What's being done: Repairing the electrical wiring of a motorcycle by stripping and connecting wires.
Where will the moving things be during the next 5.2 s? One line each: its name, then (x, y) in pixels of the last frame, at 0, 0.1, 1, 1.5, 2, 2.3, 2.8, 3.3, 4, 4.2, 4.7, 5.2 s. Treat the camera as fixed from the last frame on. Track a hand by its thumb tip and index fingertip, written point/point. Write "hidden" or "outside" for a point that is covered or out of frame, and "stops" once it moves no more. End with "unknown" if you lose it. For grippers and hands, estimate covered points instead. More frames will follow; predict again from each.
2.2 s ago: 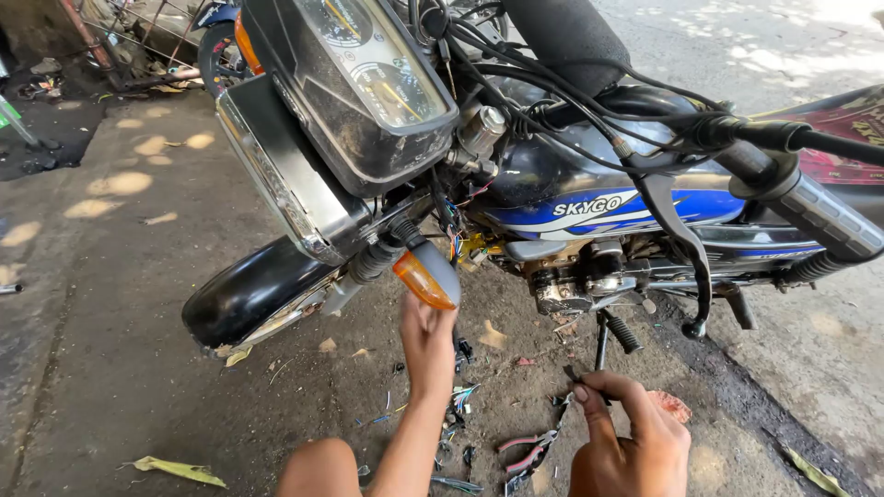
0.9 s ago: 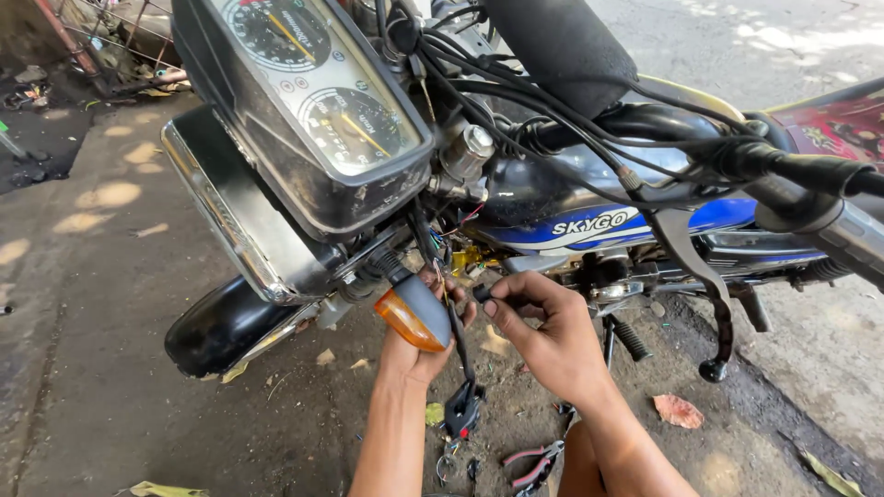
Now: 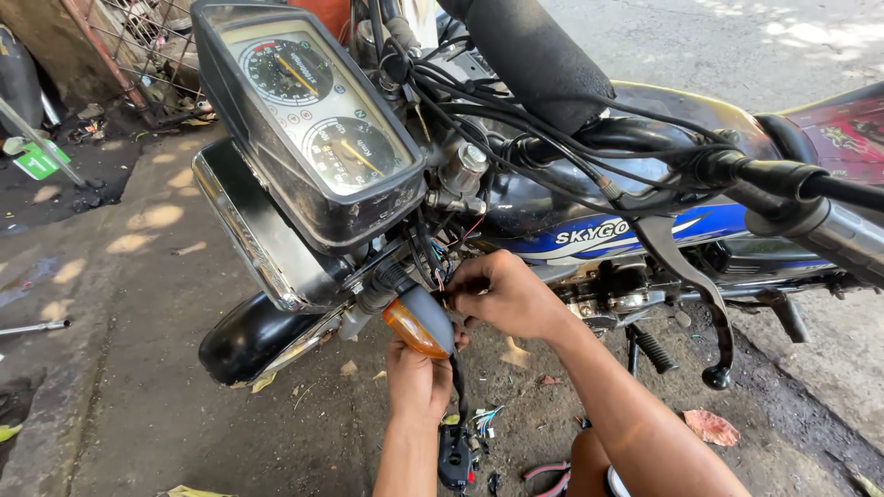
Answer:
black handlebar switch with cable and coloured wires: (454, 450) (459, 434) (484, 422) (488, 398) (496, 416) (506, 429) (476, 395) (509, 454) (484, 406) (521, 434) (510, 434) (499, 433)
left hand: (448, 331)/(435, 306) (449, 326)/(438, 309) (435, 306)/(440, 299) (461, 288)/(457, 304) (467, 300)/(450, 303) (473, 313)/(449, 310) (448, 293)/(441, 297) (456, 295)/(449, 300) (467, 305)/(450, 297) (462, 310)/(443, 298) (469, 322)/(455, 312) (463, 310)/(453, 306)
right hand: (461, 305)/(449, 306) (464, 304)/(454, 306) (474, 306)/(461, 308) (493, 293)/(490, 284) (472, 303)/(476, 298) (449, 306)/(455, 301) (474, 287)/(467, 278) (465, 292)/(462, 282) (471, 317)/(479, 311) (473, 321)/(480, 313) (464, 332)/(473, 312) (486, 293)/(482, 290)

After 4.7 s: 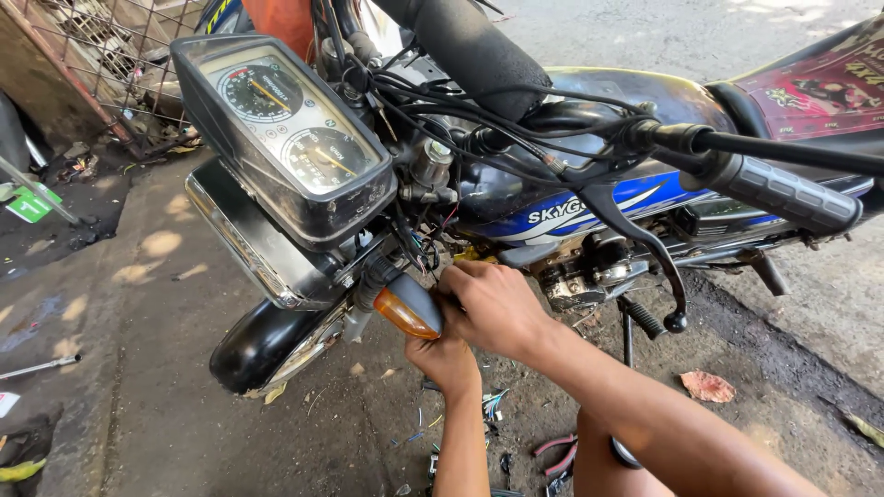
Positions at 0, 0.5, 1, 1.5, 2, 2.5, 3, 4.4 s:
black handlebar switch with cable and coloured wires: (499, 403) (489, 403) (501, 383) (466, 406) (495, 378) (474, 400) (474, 386) (470, 390)
left hand: (455, 307)/(440, 299) (446, 295)/(436, 293) (437, 288)/(433, 291) (427, 284)/(428, 287) (444, 295)/(432, 292) (458, 302)/(448, 299) (422, 287)/(423, 293) (439, 288)/(430, 286)
right hand: (446, 313)/(452, 295) (460, 274)/(457, 273) (452, 282)/(439, 265) (449, 299)/(462, 295) (455, 301)/(453, 310) (436, 284)/(448, 292) (447, 279)/(443, 268) (446, 288)/(454, 286)

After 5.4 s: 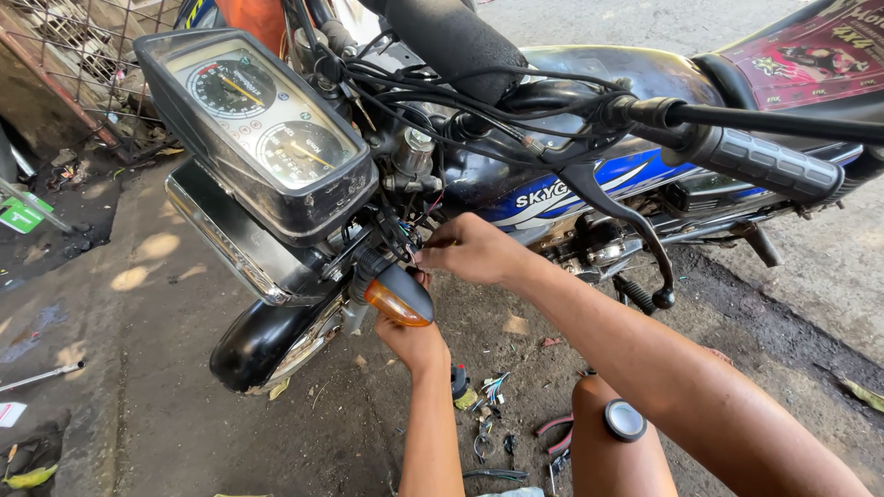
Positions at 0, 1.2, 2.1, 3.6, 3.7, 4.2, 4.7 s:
black handlebar switch with cable and coloured wires: (459, 380) (439, 379) (455, 380) (417, 385) (414, 390) (395, 424) (388, 416)
left hand: (428, 286)/(411, 278) (407, 277)/(400, 271) (460, 290)/(439, 277) (441, 271)/(443, 263) (446, 275)/(440, 271) (418, 296)/(413, 315) (411, 289)/(411, 289)
right hand: (412, 257)/(415, 263) (430, 274)/(432, 270) (437, 253)/(438, 260) (451, 285)/(445, 263) (462, 284)/(437, 260) (434, 278)/(437, 276) (430, 268)/(428, 254)

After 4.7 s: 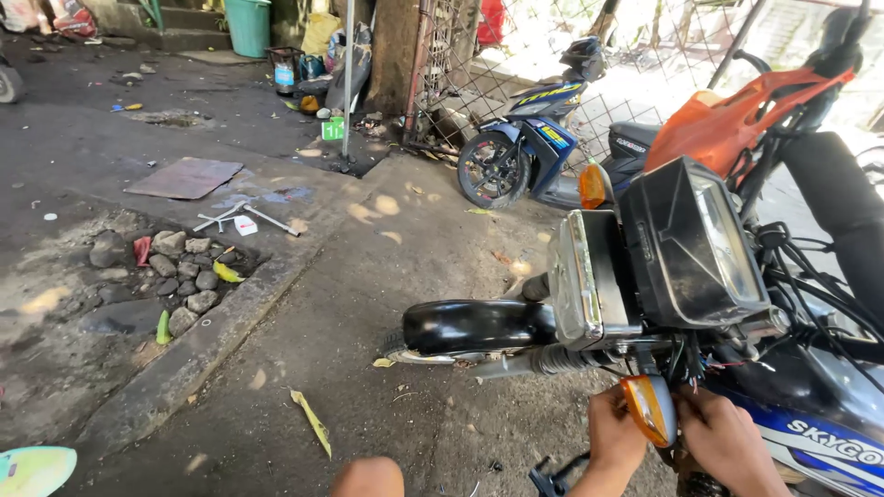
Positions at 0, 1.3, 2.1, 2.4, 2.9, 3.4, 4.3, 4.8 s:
black handlebar switch with cable and coloured wires: (550, 478) outside outside outside outside outside outside outside
left hand: (651, 404)/(658, 405) (666, 415)/(659, 406) (666, 454)/(669, 422) (687, 468)/(689, 436) outside/(746, 454) (722, 462)/(716, 440) (708, 446)/(709, 431) unknown
right hand: (683, 404)/(675, 390) outside unknown

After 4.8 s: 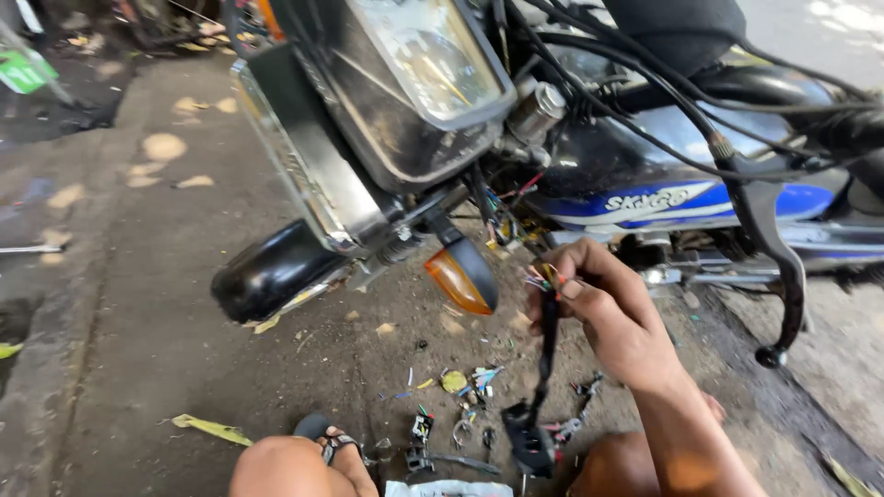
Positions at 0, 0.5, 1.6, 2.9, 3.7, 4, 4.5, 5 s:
black handlebar switch with cable and coloured wires: (529, 432) (510, 365) (535, 325) (522, 312) (523, 315) (526, 318) (531, 324) (526, 308)
right hand: (562, 282)/(561, 292) (576, 249)/(578, 271) (548, 233)/(546, 238) (511, 238)/(513, 222) (521, 229)/(527, 228) stops

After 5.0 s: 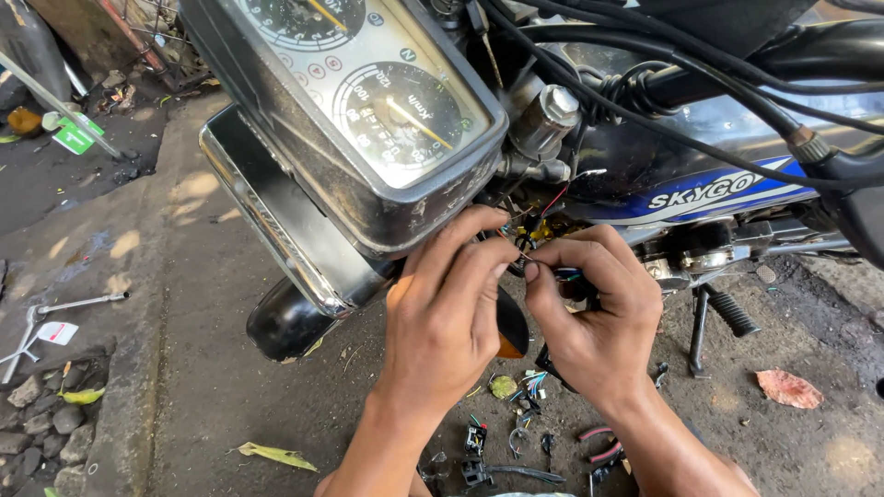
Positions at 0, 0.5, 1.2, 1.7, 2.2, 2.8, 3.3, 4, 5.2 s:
black handlebar switch with cable and coloured wires: (548, 362) (557, 370) (598, 387) (571, 395) (599, 403) (531, 424) (547, 401) (554, 425) (592, 406)
left hand: (493, 259)/(513, 252) (502, 282)/(512, 260) (574, 297)/(584, 286) (557, 286)/(561, 273) (549, 307)/(556, 293) (529, 314)/(536, 284) (528, 310)/(539, 275) (551, 318)/(540, 291) (533, 281)/(534, 256)
right hand: (537, 261)/(536, 264) (567, 247)/(558, 233) (661, 255)/(588, 203) (576, 302)/(580, 269) (573, 295)/(582, 278) (567, 301)/(560, 311) (555, 310)/(551, 308) (559, 298)/(553, 299) (619, 242)/(612, 253)

